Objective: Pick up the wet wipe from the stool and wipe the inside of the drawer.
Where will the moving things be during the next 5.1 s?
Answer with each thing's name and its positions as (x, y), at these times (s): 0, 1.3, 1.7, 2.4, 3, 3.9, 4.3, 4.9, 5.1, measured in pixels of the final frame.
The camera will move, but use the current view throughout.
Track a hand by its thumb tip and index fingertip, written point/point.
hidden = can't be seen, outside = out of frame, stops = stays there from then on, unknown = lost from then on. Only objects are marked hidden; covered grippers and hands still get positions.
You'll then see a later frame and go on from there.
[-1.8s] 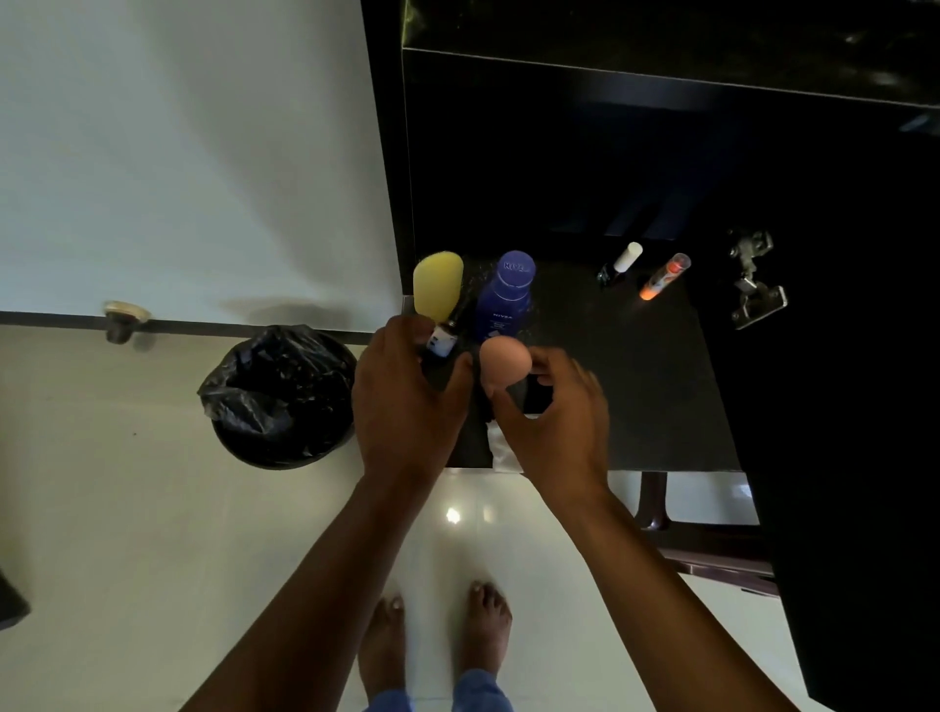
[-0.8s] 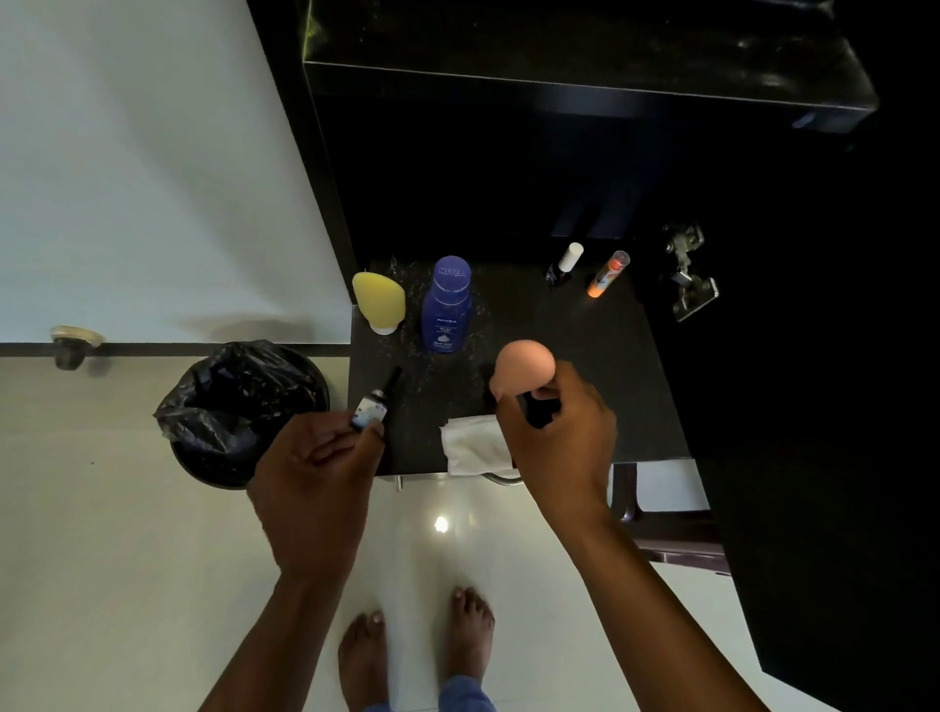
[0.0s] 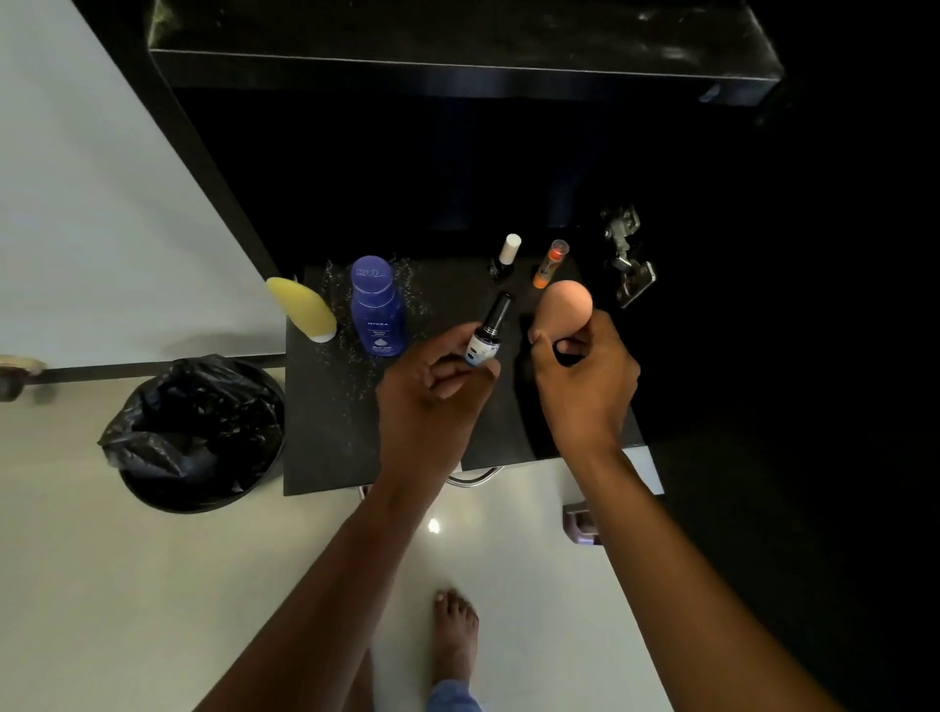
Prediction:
peach squeeze bottle: (561, 311) (568, 294) stops
yellow squeeze bottle: (303, 308) (303, 308) (303, 308) (317, 297) (496, 322) (542, 340) stops
blue Nivea lotion bottle: (376, 307) (376, 307) (376, 307) (392, 294) (584, 335) (612, 336) stops
black-capped nail polish bottle: (488, 333) (515, 308) stops
white wet wipe: (415, 450) (415, 450) (415, 450) (415, 450) hidden hidden (420, 441) (392, 273) (365, 302)
left hand: (491, 370)/(482, 333) (521, 331)/(497, 282) (371, 408)/(375, 404) (354, 311)/(307, 293) (506, 348)/(487, 316) (480, 381)/(483, 342) (344, 416)/(349, 382) (332, 422)/(340, 390) (327, 422)/(341, 386)
right hand: (537, 328)/(565, 322) (549, 340)/(592, 305) (470, 389)/(487, 361) (382, 335)/(396, 312) (551, 361)/(586, 339) (528, 449)/(531, 425) (415, 480)/(423, 445) (377, 317)/(386, 277) (361, 346)/(365, 306)

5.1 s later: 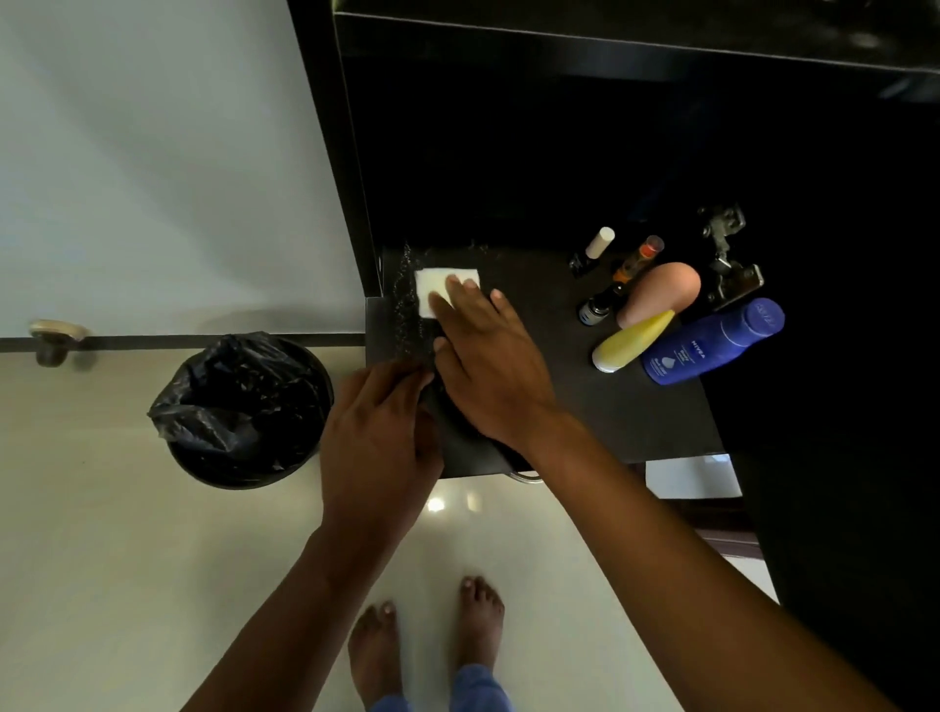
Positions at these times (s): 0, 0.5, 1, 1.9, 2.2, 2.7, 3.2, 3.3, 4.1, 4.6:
white wet wipe: (445, 291) (413, 238) (452, 235) (446, 274) (406, 350) (473, 294) (524, 370) (488, 386) (655, 425) (511, 378)
left hand: (411, 413)/(422, 376) (411, 417)/(422, 372) (408, 416)/(415, 375) (370, 455)/(370, 395) (375, 453)/(374, 404) (368, 456)/(369, 401) (368, 460)/(368, 402) (366, 460)/(369, 402) (428, 442)/(430, 395) (408, 423)/(407, 383)
right hand: (445, 337)/(444, 294) (404, 280)/(406, 231) (438, 278)/(446, 232) (425, 318)/(442, 270) (403, 409)/(412, 351) (440, 338)/(467, 291) (491, 420)/(519, 368) (453, 440)/(479, 381) (625, 476)/(645, 427) (482, 438)/(499, 379)

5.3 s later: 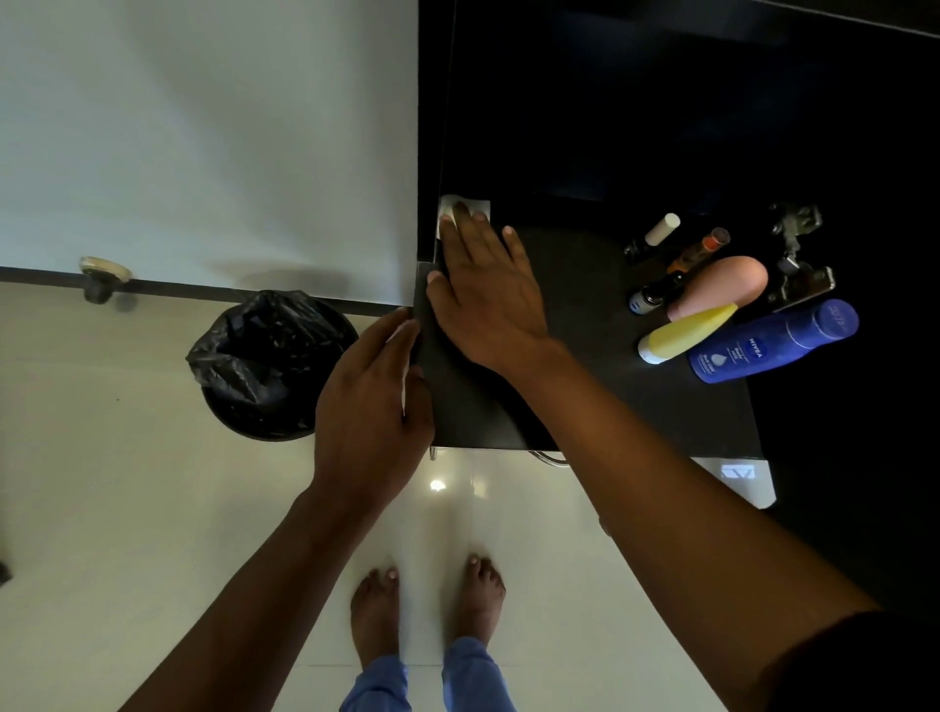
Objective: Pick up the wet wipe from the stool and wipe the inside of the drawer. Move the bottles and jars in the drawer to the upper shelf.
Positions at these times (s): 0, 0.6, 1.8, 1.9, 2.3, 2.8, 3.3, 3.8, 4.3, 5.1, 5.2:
white wet wipe: (464, 214) (430, 277) (522, 302) (502, 268) (540, 370) (672, 404) (517, 310) (332, 323) (305, 353) stops
left hand: (410, 366)/(409, 321) (396, 382)/(392, 337) (439, 409)/(443, 367) (432, 399)/(430, 356) (471, 415)/(477, 383) (483, 424)/(495, 386) (440, 408)/(459, 382) (198, 413)/(218, 388) (156, 414)/(175, 386) (558, 373)/(563, 336) (597, 374)/(599, 338)
right hand: (437, 269)/(454, 213) (412, 336)/(423, 286) (509, 371)/(523, 324) (494, 332)/(508, 294) (548, 459)/(557, 397) (660, 468)/(680, 425) (514, 354)/(502, 348) (273, 332)/(250, 328) (255, 347)/(243, 333) (634, 408)/(627, 377) (660, 416)/(653, 388)

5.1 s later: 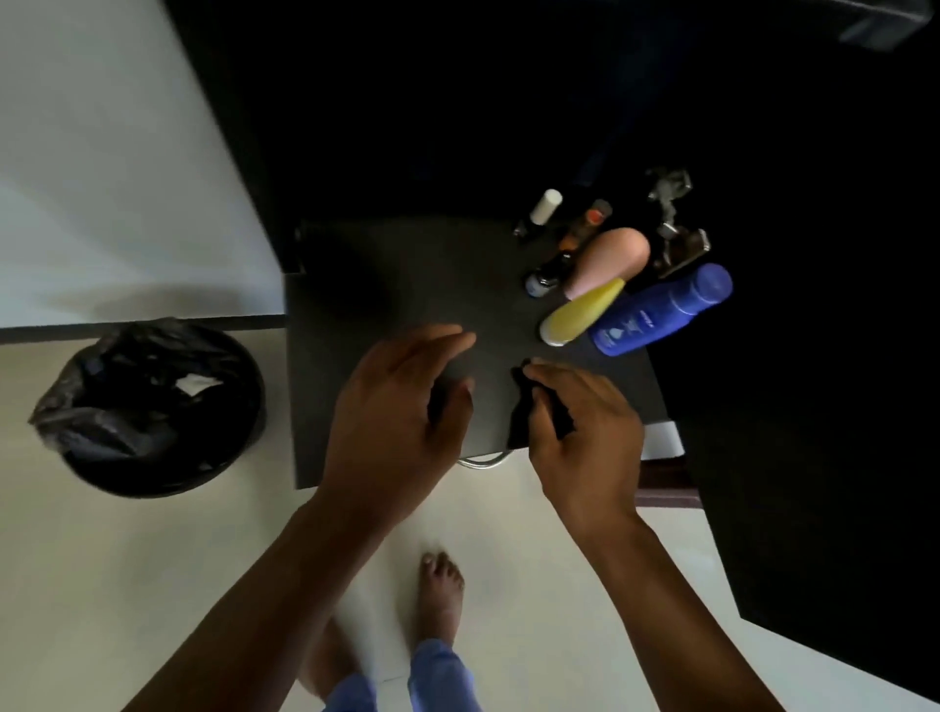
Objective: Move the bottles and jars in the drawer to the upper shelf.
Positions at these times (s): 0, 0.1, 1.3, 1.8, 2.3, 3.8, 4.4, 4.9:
yellow squeeze bottle: (580, 313) (580, 313) (577, 316) (655, 292) outside hidden hidden hidden
blue Nivea lotion bottle: (660, 311) (660, 311) (641, 307) (708, 259) outside outside stops
left hand: (459, 378)/(459, 336) (501, 372)/(498, 332) (577, 343)/(542, 340) (650, 358)/(618, 321) (738, 24)/outside unknown
right hand: (544, 398)/(533, 367) (572, 399)/(561, 372) (614, 339)/(647, 319) (683, 323)/(721, 271) outside unknown

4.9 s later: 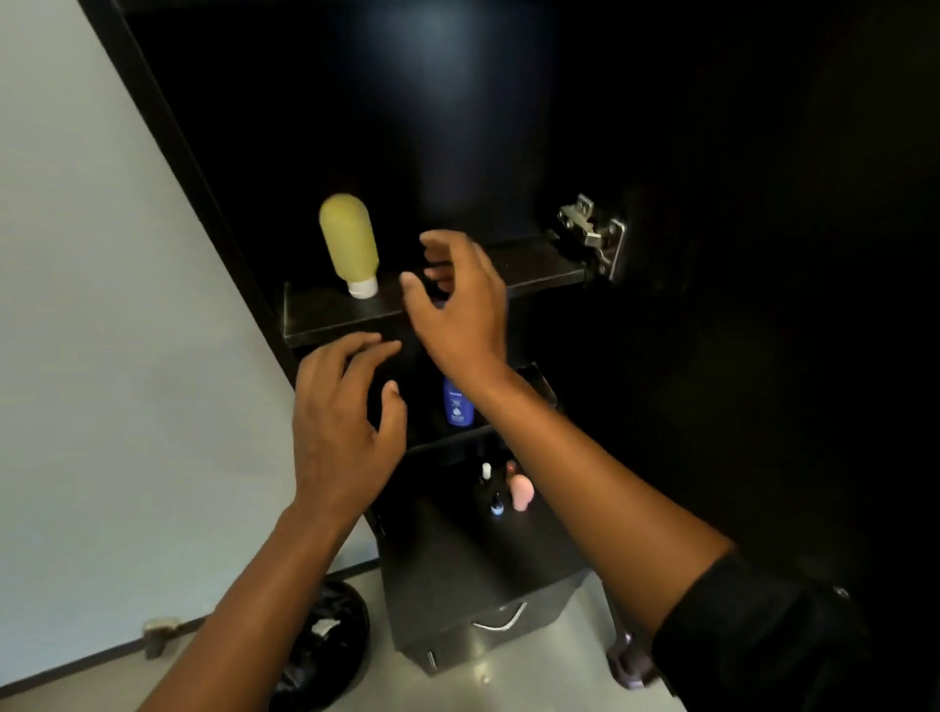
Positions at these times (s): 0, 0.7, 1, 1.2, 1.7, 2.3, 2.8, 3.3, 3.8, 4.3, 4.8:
peach squeeze bottle: (521, 492) (521, 492) (521, 489) (521, 490) (527, 482) (515, 321) (484, 233) stops
black-capped nail polish bottle: (496, 504) (496, 504) (498, 504) (497, 504) (494, 499) (464, 359) (458, 296) (455, 261) (416, 79) outside outside
left hand: (387, 386)/(384, 344) (493, 522)/(484, 499) (509, 513)/(496, 496) (506, 508)/(495, 499) (504, 505)/(495, 500) (473, 370)/(456, 346) (473, 310)/(454, 310) (473, 279)/(463, 278) (348, 37)/outside (317, 49)/outside (296, 69)/outside
right hand: (412, 281)/(429, 245) (526, 512)/(535, 494) (516, 508)/(528, 492) (517, 502)/(526, 493) (519, 494)/(530, 482) (501, 351)/(517, 327) (479, 260)/(494, 231) (480, 309)/(467, 246) (399, 118)/(417, 47) outside outside

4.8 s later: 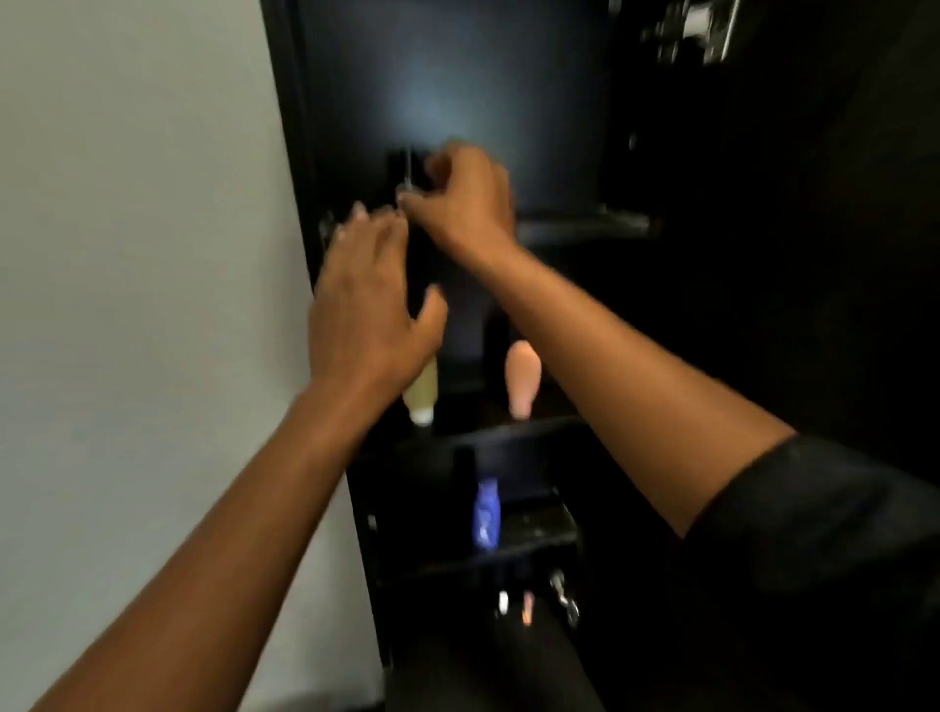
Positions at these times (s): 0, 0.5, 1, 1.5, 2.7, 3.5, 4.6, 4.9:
white-capped nail polish bottle: (502, 605) (502, 605) (502, 605) (502, 610) (457, 631) (537, 459) (552, 167) (550, 176)
orange lip balm tube: (527, 608) (527, 608) (527, 608) (529, 607) (468, 609) hidden hidden hidden
left hand: (427, 290)/(395, 223) (500, 636)/(495, 607) (507, 630)/(492, 603) (507, 623)/(499, 613) (460, 648)/(459, 631) (536, 488)/(533, 455) (521, 237)/(519, 217) (522, 239)/(519, 211)
right hand: (400, 189)/(429, 181) (532, 555)/(528, 550) (531, 629)/(535, 615) (530, 618)/(529, 602) (470, 656)/(472, 618) (531, 497)/(529, 461) (541, 189)/(556, 181) (539, 201)/(556, 193)

